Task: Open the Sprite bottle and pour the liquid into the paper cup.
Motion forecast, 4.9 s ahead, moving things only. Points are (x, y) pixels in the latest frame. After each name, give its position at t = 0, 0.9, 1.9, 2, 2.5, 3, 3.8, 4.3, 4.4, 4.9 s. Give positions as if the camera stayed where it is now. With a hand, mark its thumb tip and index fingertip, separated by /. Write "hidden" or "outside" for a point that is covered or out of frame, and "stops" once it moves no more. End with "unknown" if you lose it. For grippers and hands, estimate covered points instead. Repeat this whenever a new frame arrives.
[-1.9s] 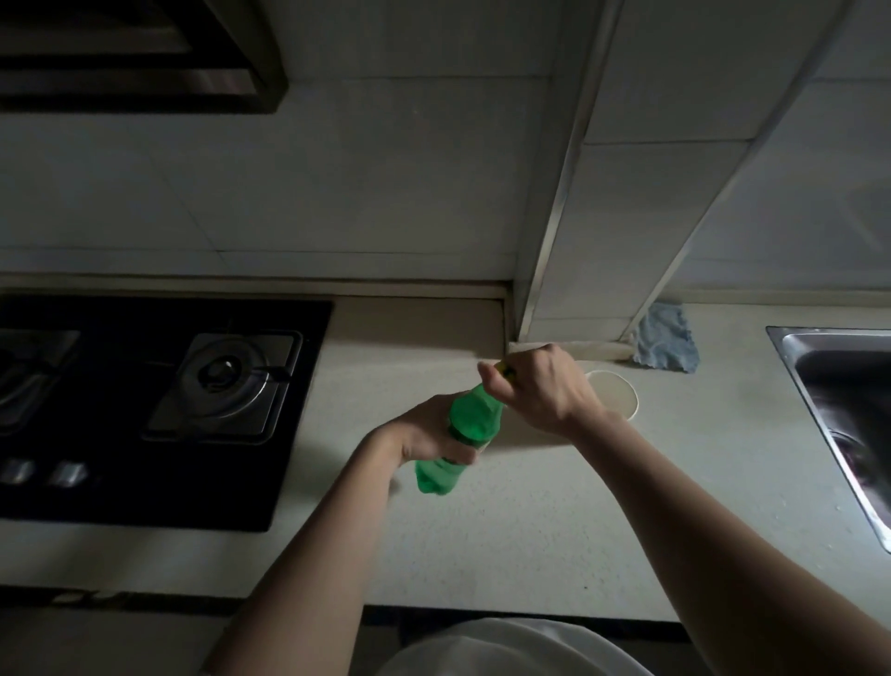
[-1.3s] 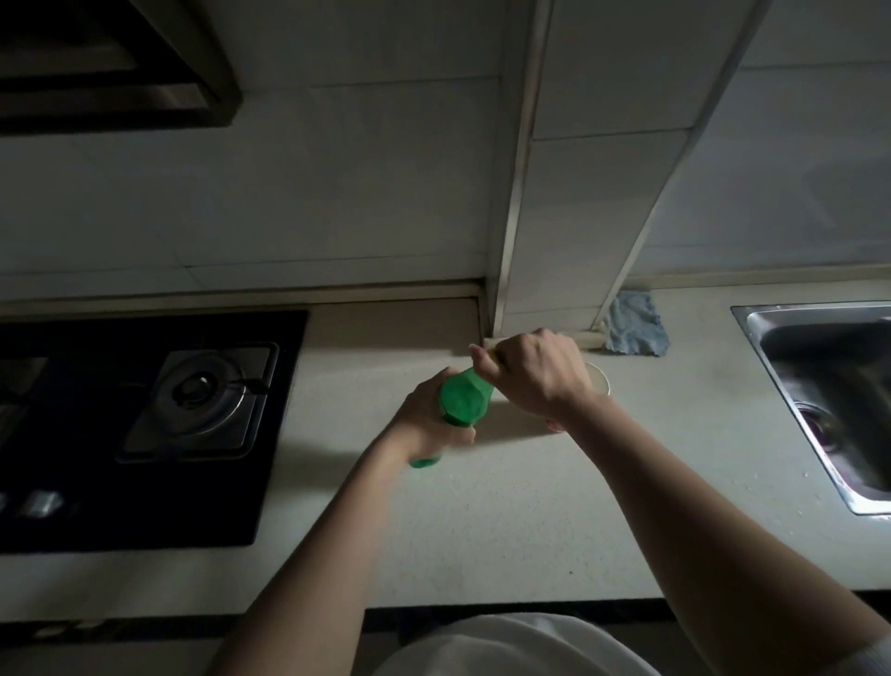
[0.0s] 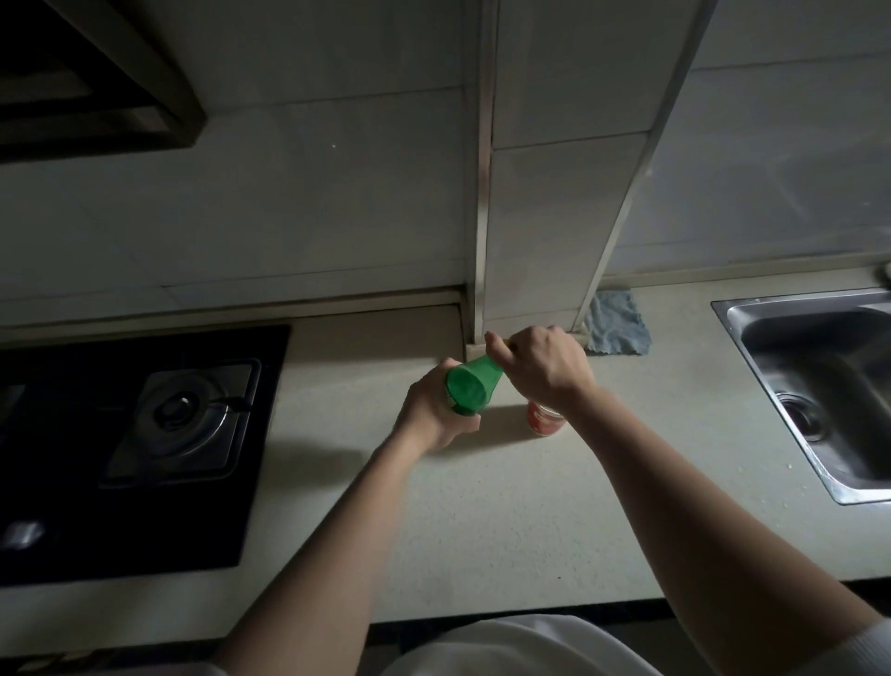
green plastic Sprite bottle: (461, 399) (465, 409) (450, 394) (452, 392) (451, 395) (458, 395) (466, 387) (465, 381) (465, 379) (456, 374)
yellow bottle cap: hidden hidden (499, 347) (499, 341) (505, 352) (513, 355) (528, 346) (568, 320) (583, 321) (602, 324)
left hand: (480, 417)/(469, 380) (492, 428)/(480, 393) (467, 414)/(458, 388) (470, 412)/(461, 387) (471, 416)/(468, 384) (475, 418)/(474, 381) (486, 411)/(478, 380) (482, 407)/(475, 369) (484, 406)/(479, 364) (470, 396)/(475, 353)
right hand: (486, 332)/(526, 371) (486, 330)/(522, 365) (489, 351)/(490, 338) (486, 341)/(496, 326) (502, 343)/(499, 336) (506, 349)/(508, 328) (519, 337)/(520, 327) (564, 324)/(559, 309) (578, 323)/(574, 311) (594, 323)/(594, 315)

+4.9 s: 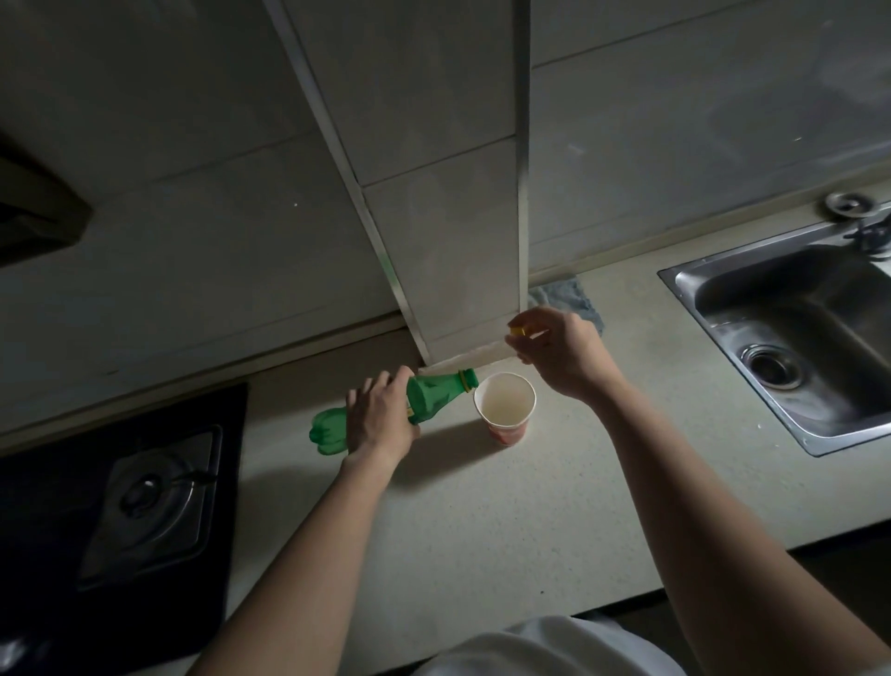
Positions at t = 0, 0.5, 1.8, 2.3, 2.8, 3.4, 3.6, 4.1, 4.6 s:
green plastic Sprite bottle: (395, 407) (392, 407) (390, 402) (389, 399) (383, 398) (369, 400) (367, 401) (366, 400) (375, 396)
left hand: (415, 426)/(410, 383) (406, 425)/(408, 379) (403, 419)/(412, 372) (396, 414)/(410, 371) (390, 413)/(403, 371) (376, 413)/(390, 370) (373, 414)/(388, 372) (371, 411)/(387, 368) (386, 412)/(395, 367)

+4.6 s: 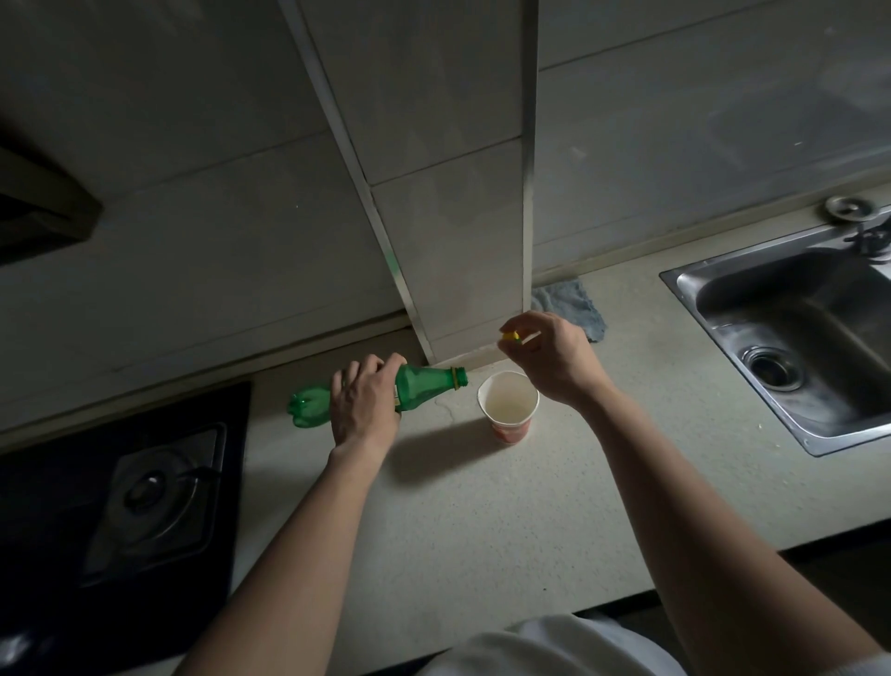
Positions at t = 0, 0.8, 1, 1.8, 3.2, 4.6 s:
green plastic Sprite bottle: (380, 393) (390, 389) (392, 388) (390, 382) (387, 375) (376, 365)
left hand: (391, 410)/(401, 364) (394, 403)/(411, 361) (394, 402)/(412, 361) (392, 392)/(412, 356) (390, 383)/(410, 347) (380, 376)/(403, 334)

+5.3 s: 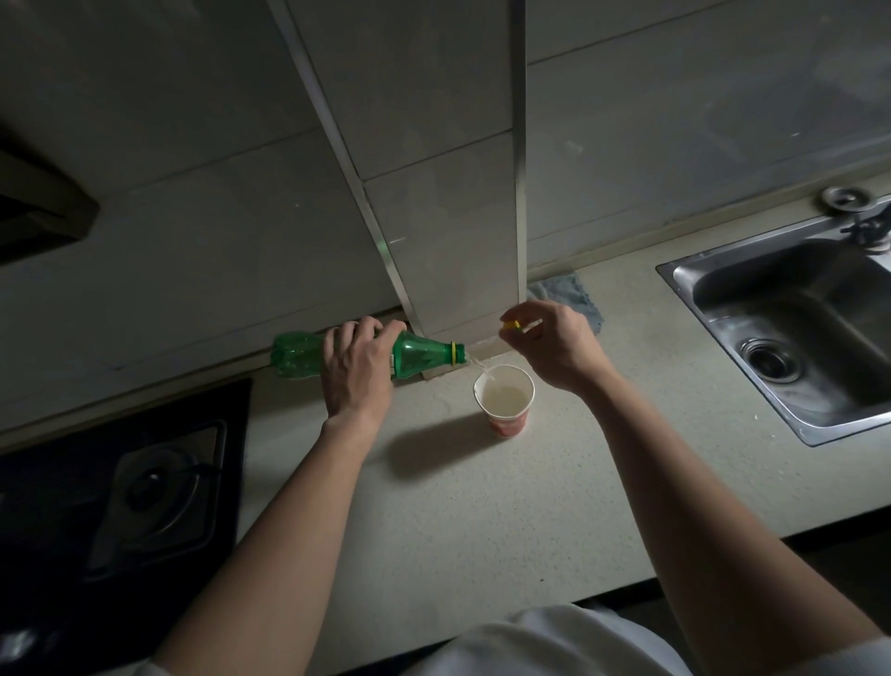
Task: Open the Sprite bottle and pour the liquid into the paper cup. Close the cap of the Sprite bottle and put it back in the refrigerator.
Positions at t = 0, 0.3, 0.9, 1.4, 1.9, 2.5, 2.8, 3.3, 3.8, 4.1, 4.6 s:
green plastic Sprite bottle: (369, 355) (369, 355) (401, 385) (411, 406) (404, 405) (393, 400) (385, 395) (390, 401) (393, 398) stops
yellow bottle cap: (512, 325) (511, 326) (505, 332) (469, 346) (451, 356) (446, 357) (439, 357) (440, 359) (446, 358) (451, 355) (454, 360)
left hand: (372, 363)/(395, 324) (372, 363)/(394, 321) (412, 403)/(415, 361) (435, 429)/(423, 382) (426, 428)/(421, 380) (417, 425)/(416, 378) (408, 424)/(408, 376) (417, 425)/(409, 381) (417, 422)/(410, 377) (423, 423)/(414, 375) (425, 426)/(416, 376)
right hand: (502, 329)/(504, 318) (501, 330)/(503, 317) (498, 337)/(497, 323) (469, 359)/(459, 332) (451, 368)/(439, 345) (448, 366)/(435, 346) (440, 366)/(430, 344) (440, 371)/(434, 343) (448, 371)/(445, 341) (447, 358)/(455, 343) (452, 360)/(458, 348)

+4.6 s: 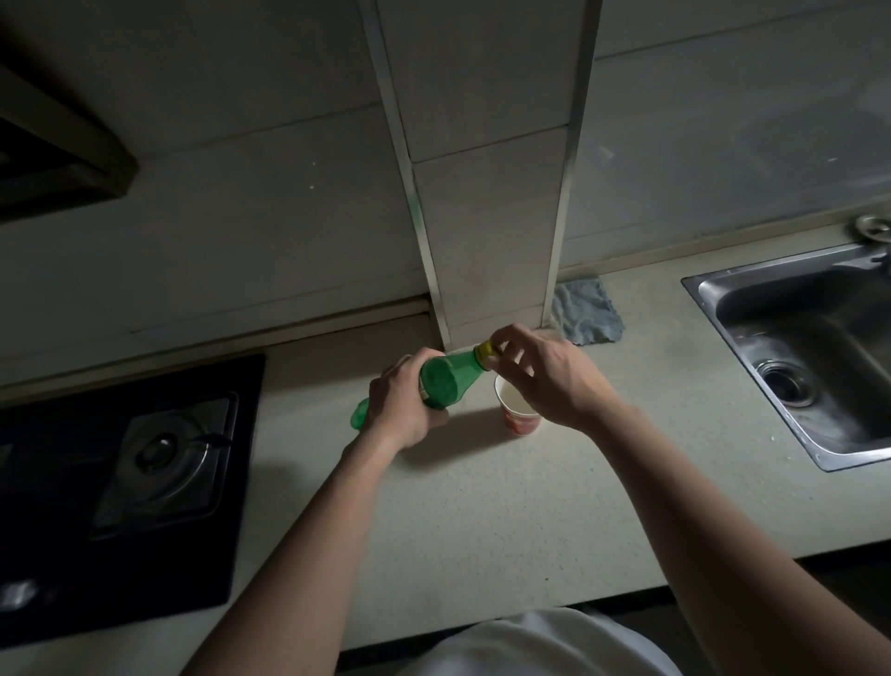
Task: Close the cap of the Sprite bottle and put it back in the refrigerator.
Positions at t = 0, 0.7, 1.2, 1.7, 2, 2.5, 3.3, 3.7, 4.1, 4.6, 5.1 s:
green plastic Sprite bottle: (425, 386) (429, 383) (436, 399) (432, 400) (431, 379) (432, 387) (440, 396) (434, 397) (430, 411) (434, 387) (423, 391)
yellow bottle cap: (487, 353) (490, 342) (493, 342) (492, 343) (500, 330) (493, 343) (510, 356) (504, 351) (502, 365) (502, 345) (484, 357)
left hand: (447, 416)/(443, 365) (454, 406)/(447, 359) (461, 424)/(474, 374) (452, 430)/(469, 382) (458, 403)/(448, 359) (447, 417)/(452, 373) (455, 426)/(469, 376) (451, 426)/(467, 377) (443, 447)/(472, 399) (449, 420)/(468, 368) (433, 420)/(450, 371)
right hand: (487, 352)/(491, 341) (495, 341)/(488, 329) (490, 335)/(489, 329) (481, 339)/(481, 333) (493, 320)/(497, 323) (486, 343)/(502, 350) (485, 351)/(519, 368) (481, 340)/(513, 378) (474, 358)/(505, 377) (476, 341)/(511, 363) (461, 340)/(492, 370)

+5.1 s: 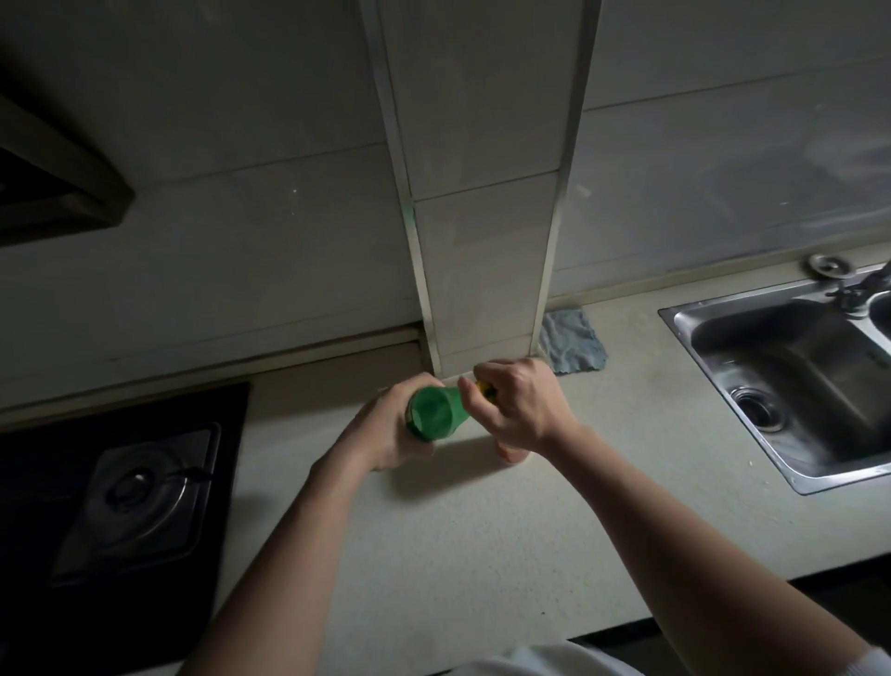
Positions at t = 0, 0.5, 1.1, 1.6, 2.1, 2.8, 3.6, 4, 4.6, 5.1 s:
green plastic Sprite bottle: (422, 421) (422, 431) outside hidden hidden hidden hidden hidden hidden hidden
yellow bottle cap: (484, 387) (475, 404) (57, 577) hidden hidden hidden hidden hidden hidden hidden
left hand: (432, 450)/(448, 401) (431, 456)/(442, 410) (140, 664)/(49, 648) unknown
right hand: (462, 371)/(492, 400) (451, 386)/(479, 425) (70, 626)/(172, 591) unknown

